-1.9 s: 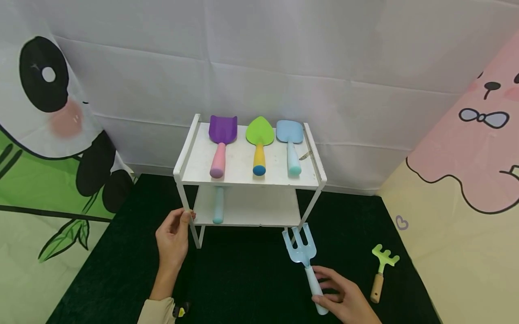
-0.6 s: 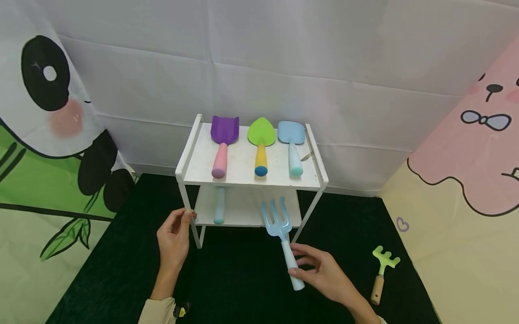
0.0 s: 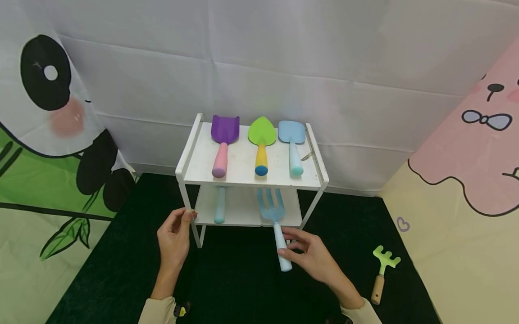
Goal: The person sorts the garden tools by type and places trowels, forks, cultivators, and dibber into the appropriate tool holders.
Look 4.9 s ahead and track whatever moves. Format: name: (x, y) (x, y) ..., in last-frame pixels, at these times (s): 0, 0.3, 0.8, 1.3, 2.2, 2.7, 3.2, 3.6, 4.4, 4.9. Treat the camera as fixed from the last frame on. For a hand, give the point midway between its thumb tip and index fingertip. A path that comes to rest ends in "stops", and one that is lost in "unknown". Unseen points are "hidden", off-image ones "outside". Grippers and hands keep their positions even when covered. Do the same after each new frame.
light blue garden fork: (278, 230) (274, 223) (269, 212) (262, 205) (253, 197) stops
right hand: (274, 239) (268, 230) (262, 217) (255, 209) (247, 202) (242, 199) (244, 199) (249, 202) (258, 212) (270, 225)

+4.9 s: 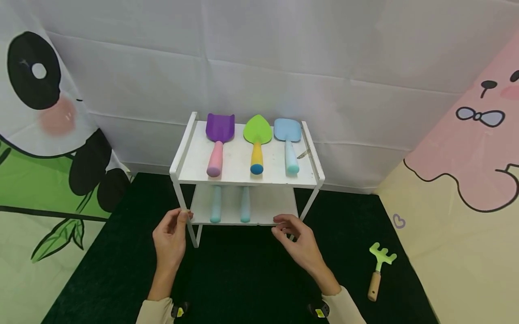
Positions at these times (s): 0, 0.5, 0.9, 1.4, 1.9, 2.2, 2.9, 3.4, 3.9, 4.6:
right hand: (266, 224) (280, 237) (291, 244) (303, 254) (316, 262) (325, 266) (347, 272) (360, 277) (369, 280) (370, 280)

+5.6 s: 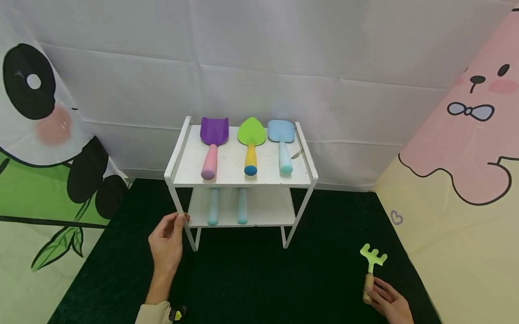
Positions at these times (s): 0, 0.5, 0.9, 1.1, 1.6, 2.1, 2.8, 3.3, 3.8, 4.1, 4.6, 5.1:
green rake with wooden handle: (370, 273) (365, 276) (360, 277) (357, 278) (349, 278) (337, 278) (322, 276) (311, 272) (300, 266) (294, 260) (285, 247) (282, 233)
right hand: (361, 281) (356, 285) (351, 287) (348, 288) (341, 288) (332, 287) (319, 286) (309, 281) (298, 274) (292, 269) (285, 257) (279, 244)

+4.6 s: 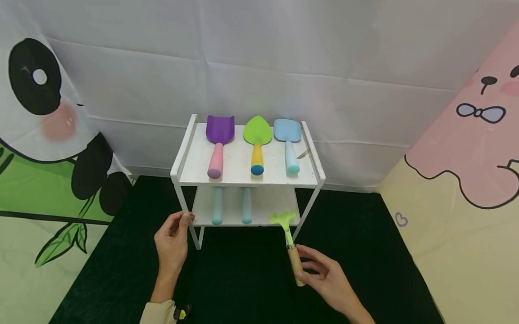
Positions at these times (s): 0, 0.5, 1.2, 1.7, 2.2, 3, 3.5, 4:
green rake with wooden handle: (291, 248) (287, 233) (283, 216) (281, 209) (276, 202) (272, 195) stops
right hand: (290, 258) (284, 244) (278, 227) (274, 220) (268, 212) (265, 202) (266, 198) (267, 196)

